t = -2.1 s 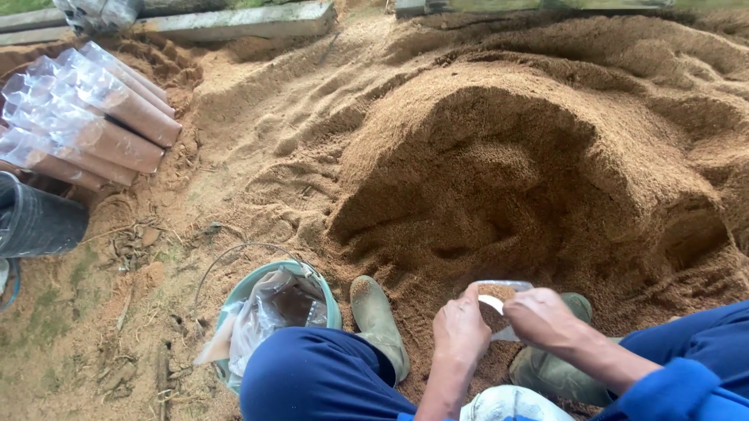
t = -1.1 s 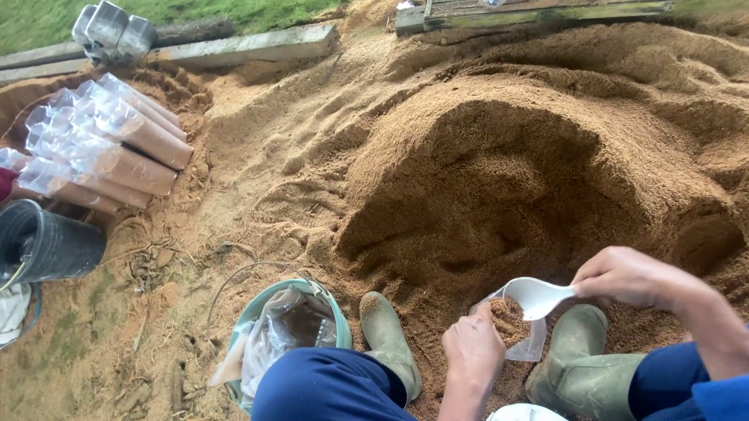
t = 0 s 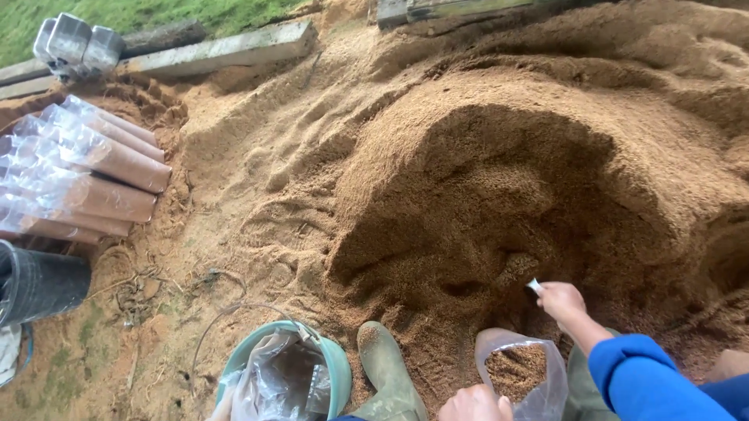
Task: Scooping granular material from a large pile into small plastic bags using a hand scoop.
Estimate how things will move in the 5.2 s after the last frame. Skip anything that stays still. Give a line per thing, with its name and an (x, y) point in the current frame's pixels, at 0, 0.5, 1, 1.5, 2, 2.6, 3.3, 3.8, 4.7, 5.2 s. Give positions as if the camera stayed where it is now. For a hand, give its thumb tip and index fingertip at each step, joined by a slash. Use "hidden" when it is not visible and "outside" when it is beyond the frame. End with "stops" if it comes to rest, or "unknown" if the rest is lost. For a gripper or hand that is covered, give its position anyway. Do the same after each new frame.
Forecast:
white plastic scoop: (527, 278) (517, 262) (543, 299) (529, 379) (519, 379) (514, 384) (537, 377) (525, 305) (494, 274) (506, 273)
clear plastic bag of sawdust: (520, 373) (518, 380) (510, 388) (515, 392) (513, 390) (511, 390) (518, 391) (518, 386) (516, 374) (510, 396)
left hand: (499, 403)/(484, 410) (488, 404)/(480, 415) (478, 409)/(479, 417) (479, 411)/(478, 417) (481, 409)/outside (482, 415)/(478, 420) (486, 412)/outside (492, 419)/outside (491, 406)/(484, 416) (482, 419)/outside
right hand: (542, 290)/(539, 289) (550, 279)/(542, 278) (591, 323)/(578, 320) (587, 407)/(587, 404) (568, 401)/(560, 402) (556, 396)/(562, 418) (585, 390)/(584, 396) (563, 316)/(562, 326) (513, 282)/(510, 287) (552, 288)/(545, 291)

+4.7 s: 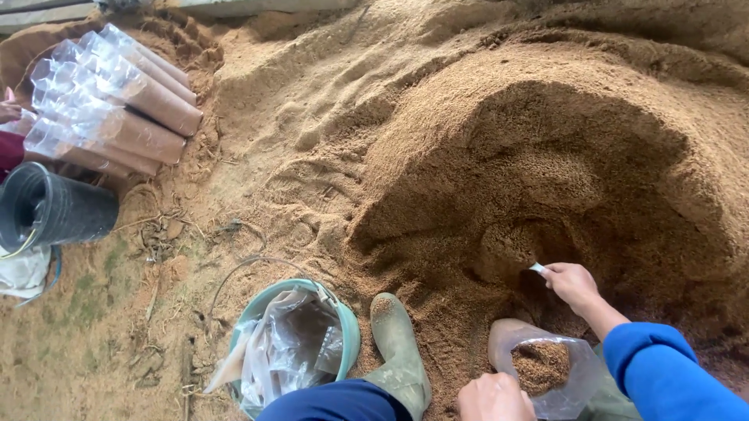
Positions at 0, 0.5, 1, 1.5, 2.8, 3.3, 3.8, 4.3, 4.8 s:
white plastic scoop: (527, 261) (545, 262) (581, 360) (543, 376) (509, 386) (521, 379) (513, 366) (524, 389) (526, 392)
clear plastic bag of sawdust: (543, 367) (539, 390) (536, 397) (532, 394) (525, 379) (536, 386) (527, 366) (526, 371) (527, 377)
left hand: (512, 394)/(502, 403) (505, 407)/(495, 414) (492, 411)/(491, 406) (497, 406)/(487, 406) (495, 405)/(492, 412) (500, 382)/(486, 397) (497, 394)/(487, 398) (494, 387)/(485, 397) (498, 397)/(486, 393)
right hand: (547, 271)/(542, 276) (595, 284)/(585, 286) (654, 397)/(631, 389) (594, 405)/(597, 412) (530, 405)/outside (572, 408)/(569, 403) (517, 394)/(525, 392) (566, 410)/outside (558, 411)/outside

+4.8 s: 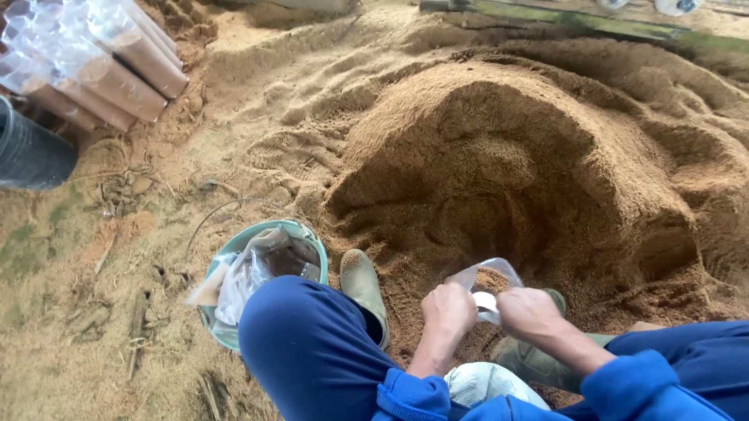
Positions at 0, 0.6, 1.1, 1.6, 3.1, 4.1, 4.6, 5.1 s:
white plastic scoop: (486, 302) (495, 282) (490, 299) (482, 282) (503, 306) (486, 288) (486, 301) (489, 303)
clear plastic bag of sawdust: (488, 285) (488, 284) (490, 284) (491, 285) (495, 288) (495, 291) (493, 298) (489, 308)
right hand: (509, 310)/(513, 321) (506, 302)/(512, 309) (511, 312)/(519, 321) (505, 294)/(509, 301) (540, 320)/(539, 317) (524, 301)/(525, 302) (523, 315)/(527, 316) (517, 310)/(521, 318)

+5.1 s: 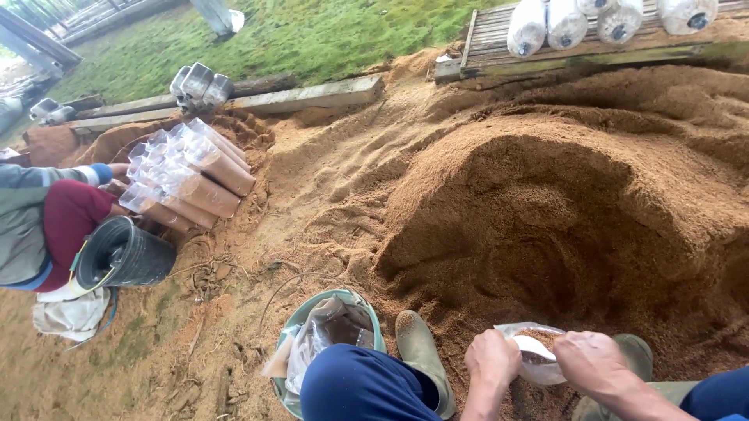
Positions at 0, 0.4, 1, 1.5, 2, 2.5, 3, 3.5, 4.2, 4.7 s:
white plastic scoop: (534, 346) (530, 343) (530, 348) (526, 352) (520, 348) (531, 350) (536, 350) (547, 345) stops
left hand: (500, 344)/(502, 349) (498, 348)/(496, 347) (524, 364)/(499, 355) (507, 361)/(502, 363) (510, 355)/(501, 368) (509, 359)/(500, 363) (507, 356)/(503, 363) (512, 360)/(506, 369) (516, 362)/(508, 367) (527, 356)/(489, 318)
right hand: (565, 353)/(572, 361) (570, 356)/(568, 354) (529, 383)/(569, 380) (558, 368)/(562, 371) (539, 376)/(553, 366) (552, 376)/(566, 375) (573, 366)/(573, 364) (569, 364)/(580, 370) (582, 358)/(582, 359) (571, 359)/(578, 364)

